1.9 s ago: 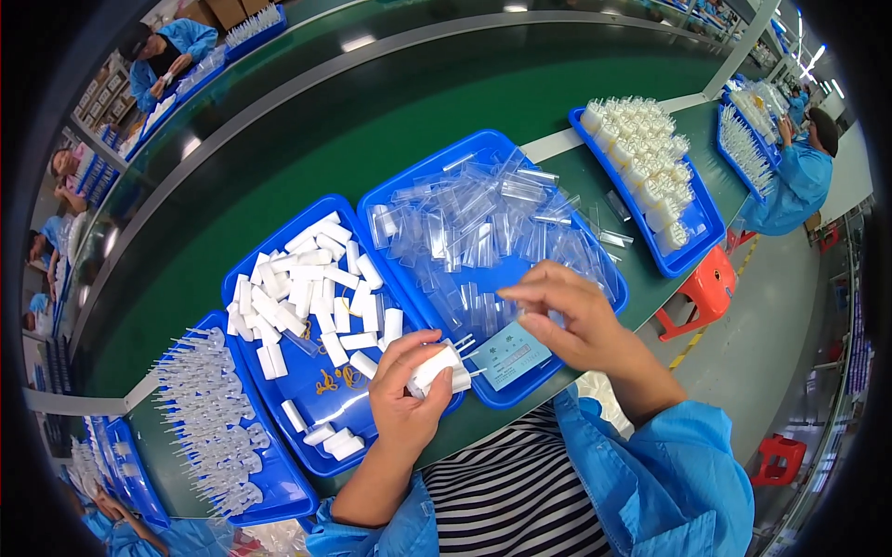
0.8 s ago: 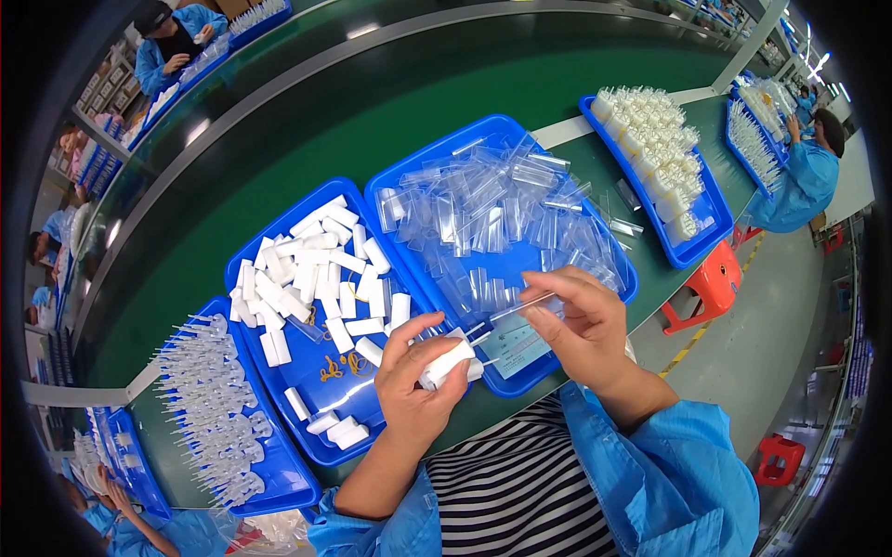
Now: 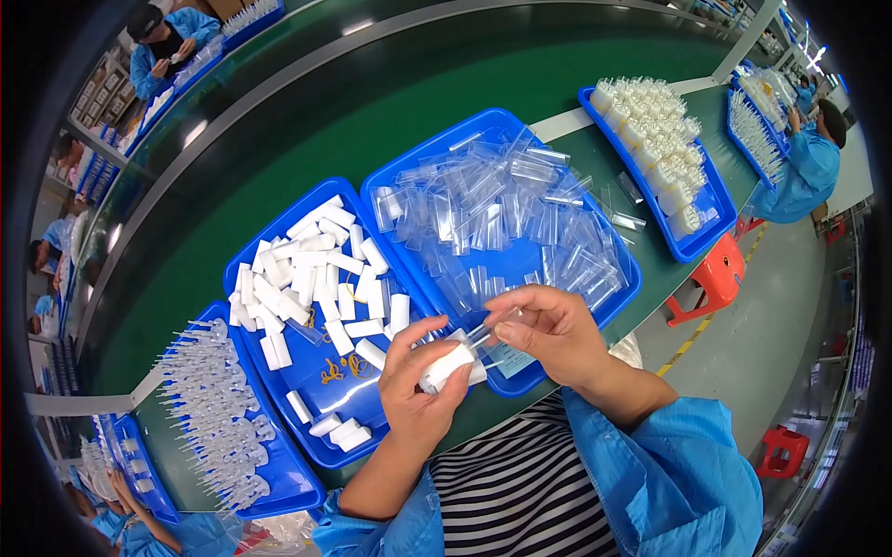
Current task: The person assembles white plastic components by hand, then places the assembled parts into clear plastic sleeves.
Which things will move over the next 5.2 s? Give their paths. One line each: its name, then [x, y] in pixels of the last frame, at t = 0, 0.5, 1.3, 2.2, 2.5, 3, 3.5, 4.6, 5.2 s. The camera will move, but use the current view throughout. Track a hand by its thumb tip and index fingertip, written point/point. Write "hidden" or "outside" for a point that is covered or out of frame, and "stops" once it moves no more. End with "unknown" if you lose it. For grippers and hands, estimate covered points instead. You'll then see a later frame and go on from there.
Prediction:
bunch of white plastic components: [452, 365] [447, 365] [463, 362] [459, 364] [462, 367] [459, 365] [470, 356] [451, 351] [454, 350]
clear plastic sleeve: [492, 329] [469, 343] [469, 354] [462, 355] [465, 357] [460, 358] [471, 358] stops
left hand: [467, 366]/[455, 342] [457, 359]/[449, 343] [472, 383]/[448, 343] [441, 460]/[396, 326] [449, 474]/[394, 337] [403, 405]/[406, 305] [476, 369]/[463, 340] [467, 359]/[455, 340] [463, 356]/[454, 337]
right hand: [501, 333]/[487, 305] [499, 339]/[485, 312] [499, 352]/[499, 325] [484, 386]/[494, 359] [482, 392]/[496, 366] [479, 389]/[485, 360] [494, 363]/[494, 329] [504, 241]/[490, 233] [516, 268]/[508, 259]

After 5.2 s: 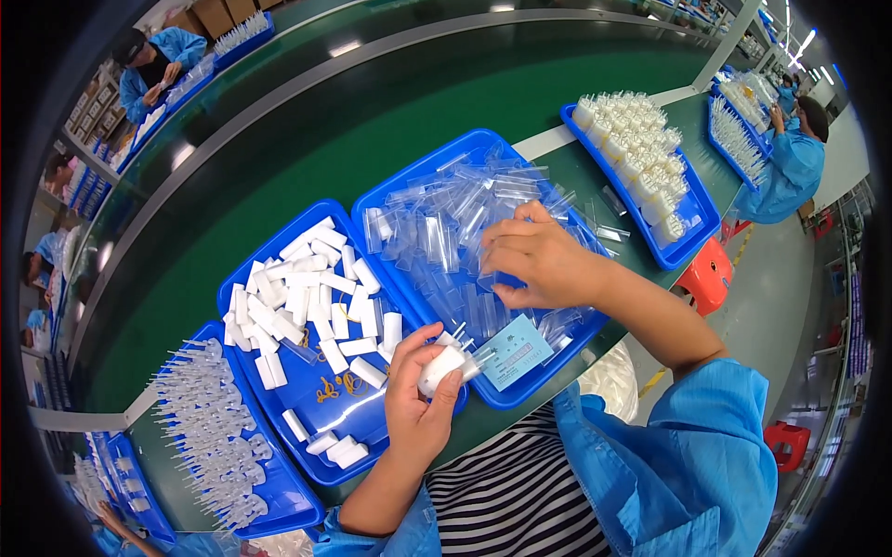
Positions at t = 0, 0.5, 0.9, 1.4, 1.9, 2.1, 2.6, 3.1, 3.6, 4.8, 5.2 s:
clear plastic sleeve: [495, 272] [504, 340] [488, 344] [481, 353] [464, 362] [456, 367] [460, 365] [461, 376] [452, 378] hidden hidden
clear plastic sleeve: hidden hidden hidden hidden hidden hidden hidden hidden hidden [482, 293] [492, 332]
left hand: [455, 371]/[446, 353] [463, 375]/[453, 352] [468, 377]/[459, 355] [467, 377]/[455, 356] [465, 375]/[454, 358] [453, 370]/[450, 360] [455, 371]/[448, 357] [473, 387]/[434, 343] [456, 401]/[399, 342] [446, 368]/[432, 348] [455, 371]/[441, 352]
right hand: [503, 283]/[495, 275] [512, 347]/[490, 302] [504, 337]/[484, 302] [502, 342]/[486, 319] [498, 351]/[487, 323] [494, 354]/[483, 329] [489, 352]/[478, 330] [486, 368]/[487, 346] [478, 406]/[485, 384] [492, 309]/[479, 290] [501, 340]/[491, 296]

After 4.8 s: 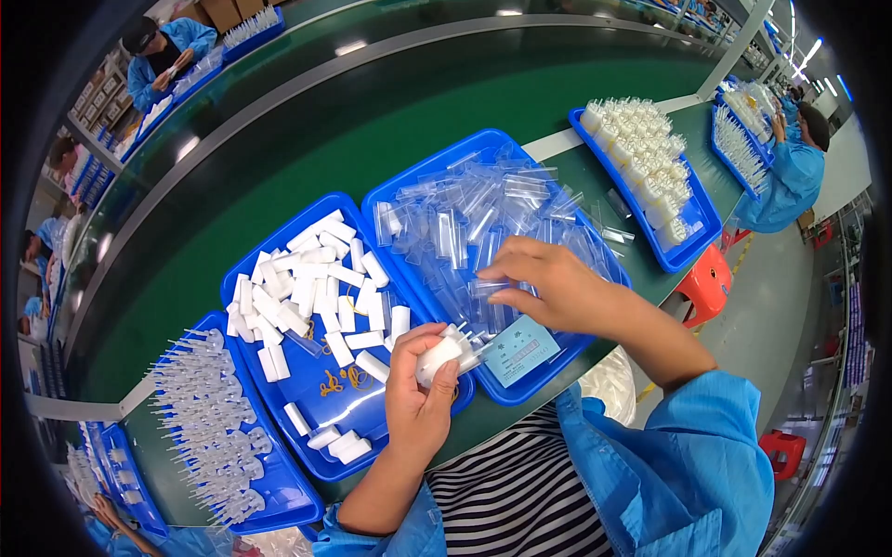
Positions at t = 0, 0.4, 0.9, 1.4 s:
clear plastic sleeve: [493, 288] [504, 326] [476, 343] [457, 362]
right hand: [503, 304]/[490, 285] [513, 334]/[505, 290] [491, 349]/[482, 321] [488, 359]/[485, 333]

